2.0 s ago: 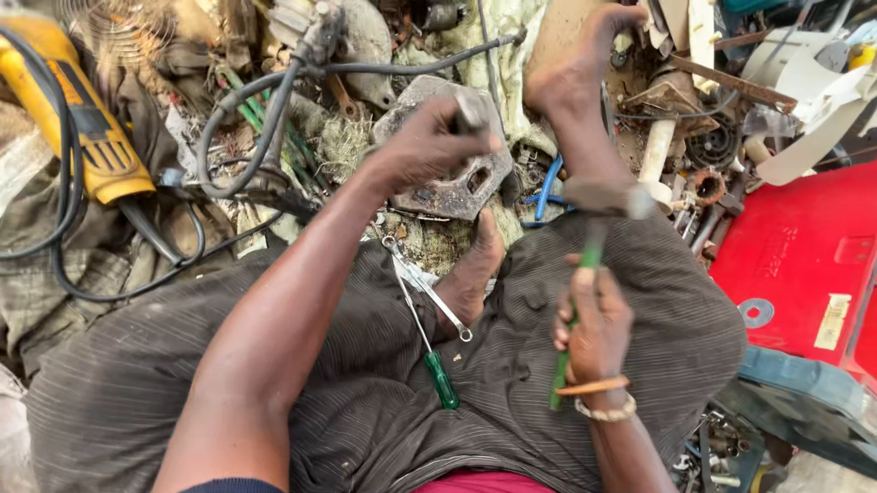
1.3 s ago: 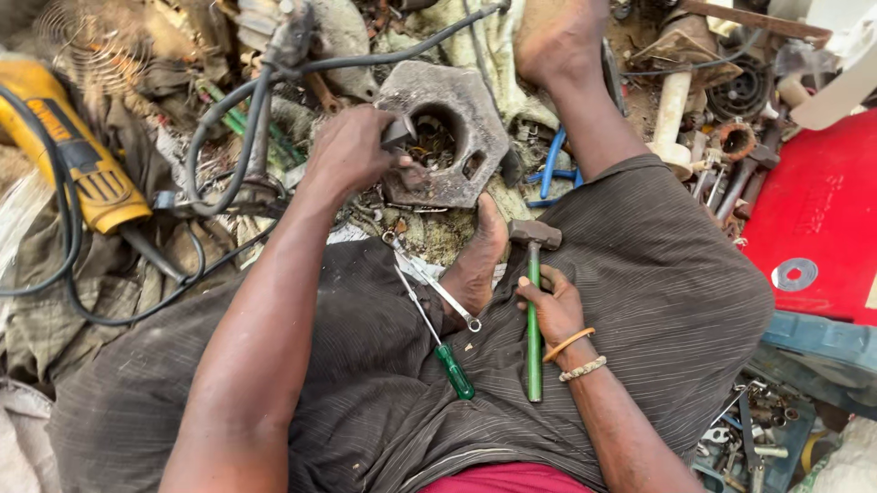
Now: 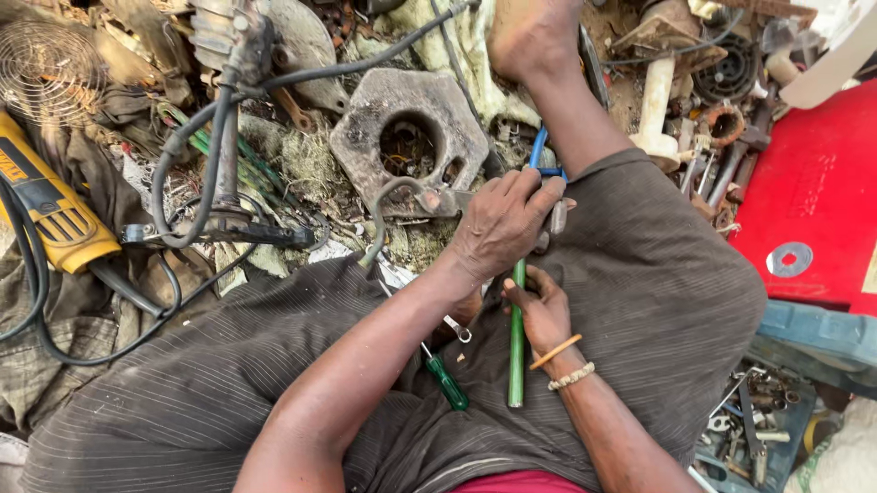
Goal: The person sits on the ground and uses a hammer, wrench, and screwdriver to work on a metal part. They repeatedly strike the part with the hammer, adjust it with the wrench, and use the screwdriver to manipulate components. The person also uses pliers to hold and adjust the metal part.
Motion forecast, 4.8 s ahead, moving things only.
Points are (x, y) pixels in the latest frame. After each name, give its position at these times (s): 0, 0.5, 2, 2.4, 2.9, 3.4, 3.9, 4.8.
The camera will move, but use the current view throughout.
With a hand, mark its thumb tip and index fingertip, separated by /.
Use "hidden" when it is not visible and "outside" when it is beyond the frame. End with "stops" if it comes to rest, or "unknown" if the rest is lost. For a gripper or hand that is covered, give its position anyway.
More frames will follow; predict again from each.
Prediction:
green-handled hammer: (518, 294) (518, 295) (496, 316) (496, 316) (496, 316) (496, 316) (496, 292) (556, 270)
flat steel chisel: (514, 205) (511, 200) (489, 189) (483, 190) (491, 183) (491, 170) (490, 157) (483, 159)
small metal fitting with curved hose: (418, 196) (414, 194) (413, 192) (411, 196) (452, 203) (414, 211) (411, 211) hidden
left hand: (565, 206)/(554, 181) (566, 197)/(557, 168) (427, 216)/(410, 177) (428, 218)/(412, 179) (460, 212)/(478, 161) (491, 184)/(496, 153) (508, 187)/(492, 187) (502, 188)/(482, 190)
right hand: (507, 282)/(513, 266) (508, 283)/(519, 266) (489, 190)/(527, 172) (482, 189)/(524, 162) (474, 187)/(513, 147) (468, 177)/(497, 136) (488, 265)/(520, 236) (555, 229)/(578, 172)

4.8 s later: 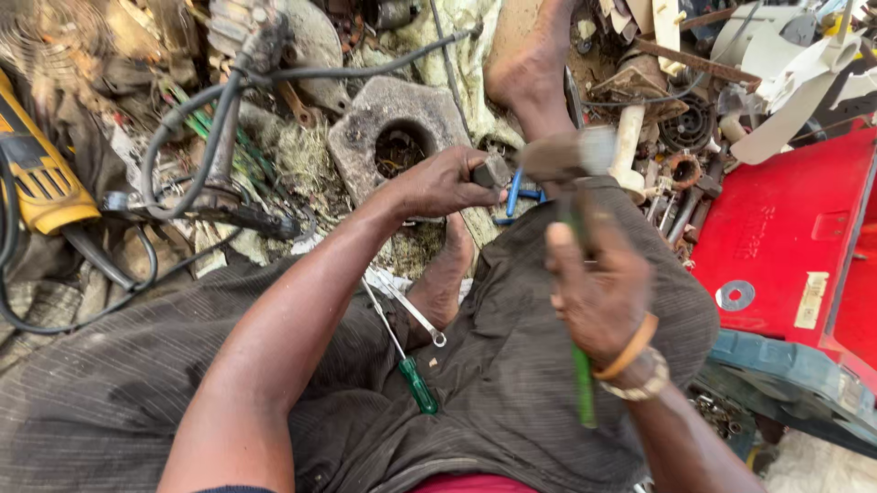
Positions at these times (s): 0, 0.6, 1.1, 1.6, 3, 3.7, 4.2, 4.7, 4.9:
green-handled hammer: (578, 253) (646, 239) (605, 257) (626, 263) (508, 316) stops
flat steel chisel: (489, 174) (487, 170) (474, 177) (457, 181) (522, 204) (517, 223) (502, 225) stops
small metal fitting with curved hose: hidden hidden hidden (409, 218) (394, 217) (399, 176) (348, 132) (391, 133) (383, 127)
blue-handled snips: (517, 185) (517, 185) (517, 185) (517, 185) (517, 185) (517, 185) (540, 177) (547, 190) (553, 188)
left hand: (505, 201)/(485, 203) (503, 197)/(489, 193) (493, 200)/(492, 194) (479, 204)/(474, 198) (525, 251)/(507, 194) (420, 193)/(399, 170) (382, 146)/(359, 126) (394, 152)/(395, 129) (387, 141)/(384, 118)
right hand: (562, 233)/(581, 187) (644, 245)/(637, 237) (606, 266)/(595, 265) (630, 262)/(616, 258) (505, 226)/(526, 196) (510, 242)/(518, 234) (517, 200)/(530, 190) (528, 223)/(531, 202) (535, 218)/(539, 201)

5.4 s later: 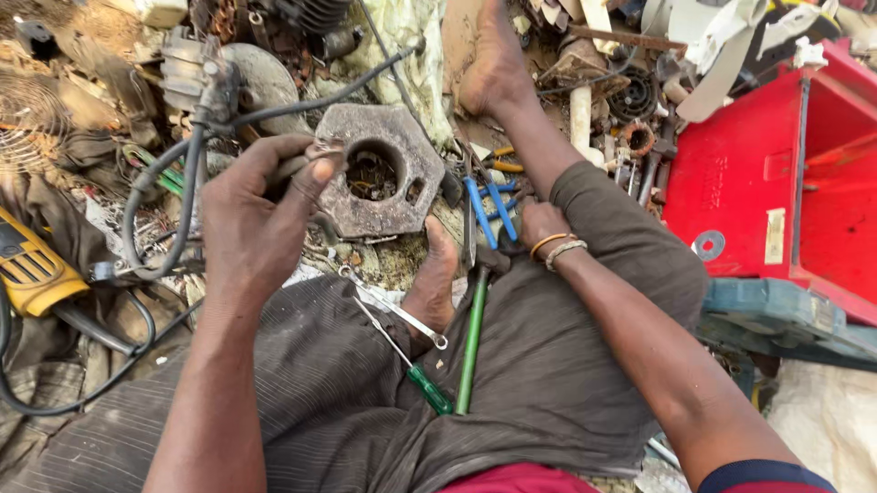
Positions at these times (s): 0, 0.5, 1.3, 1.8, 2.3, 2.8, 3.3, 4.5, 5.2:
small metal fitting with curved hose: (315, 155) (330, 167) (335, 162) (378, 230) (382, 231) (376, 237) (375, 232) (352, 190) (385, 169)
yellow-handled pliers: (504, 159) (497, 158) (535, 145) (468, 297) (464, 278) (453, 303) (460, 291) (446, 271) (440, 262)
left hand: (329, 170)/(318, 151) (343, 180)/(334, 162) (345, 176)/(333, 147) (392, 245)/(386, 207) (402, 251)/(387, 223) (367, 209)/(365, 239) (372, 211)/(356, 237) (383, 201)/(349, 201) (390, 191)/(377, 145)
right hand: (528, 223)/(525, 208) (503, 175)/(505, 160) (531, 173)/(529, 177) (466, 327)/(440, 251) (450, 295)/(448, 239) (443, 325)/(424, 313) (449, 309)/(437, 242) (415, 129)/(404, 88) (405, 278)/(393, 253)

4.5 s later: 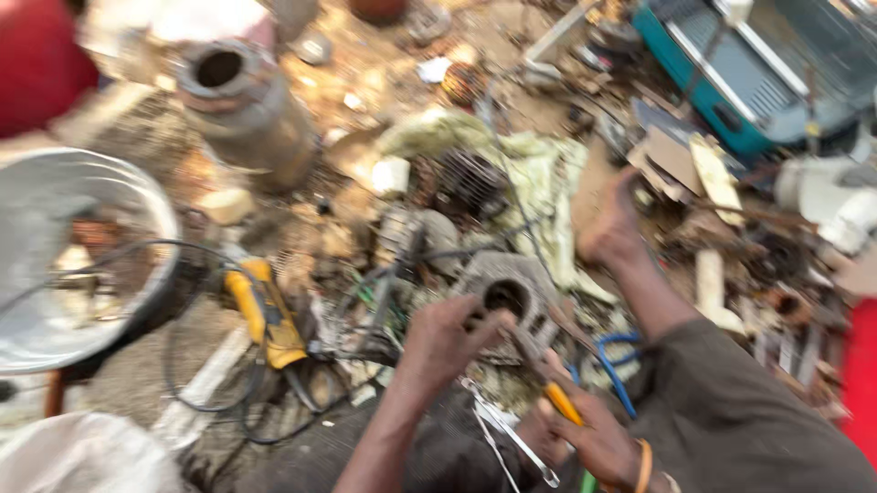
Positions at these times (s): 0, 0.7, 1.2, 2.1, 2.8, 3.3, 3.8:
small metal fitting with curved hose: (488, 319) (512, 308) (513, 320) hidden (478, 272) (475, 295) (471, 294)
yellow-handled pliers: (551, 388) (547, 383) (541, 398) (515, 354) (598, 348) (545, 454) (514, 425)
left hand: (509, 329)/(484, 327) (515, 324)/(509, 291) (522, 332)/(512, 298) (486, 292)/(485, 294) (493, 281)/(480, 257) (496, 312)/(492, 280) (471, 289)/(478, 271)
right hand: (536, 283)/(531, 258) (519, 392)/(511, 372) (549, 424)/(526, 410) (501, 378)/(494, 356) (571, 345)/(561, 309) (543, 440)/(531, 445) (531, 422)/(535, 394)

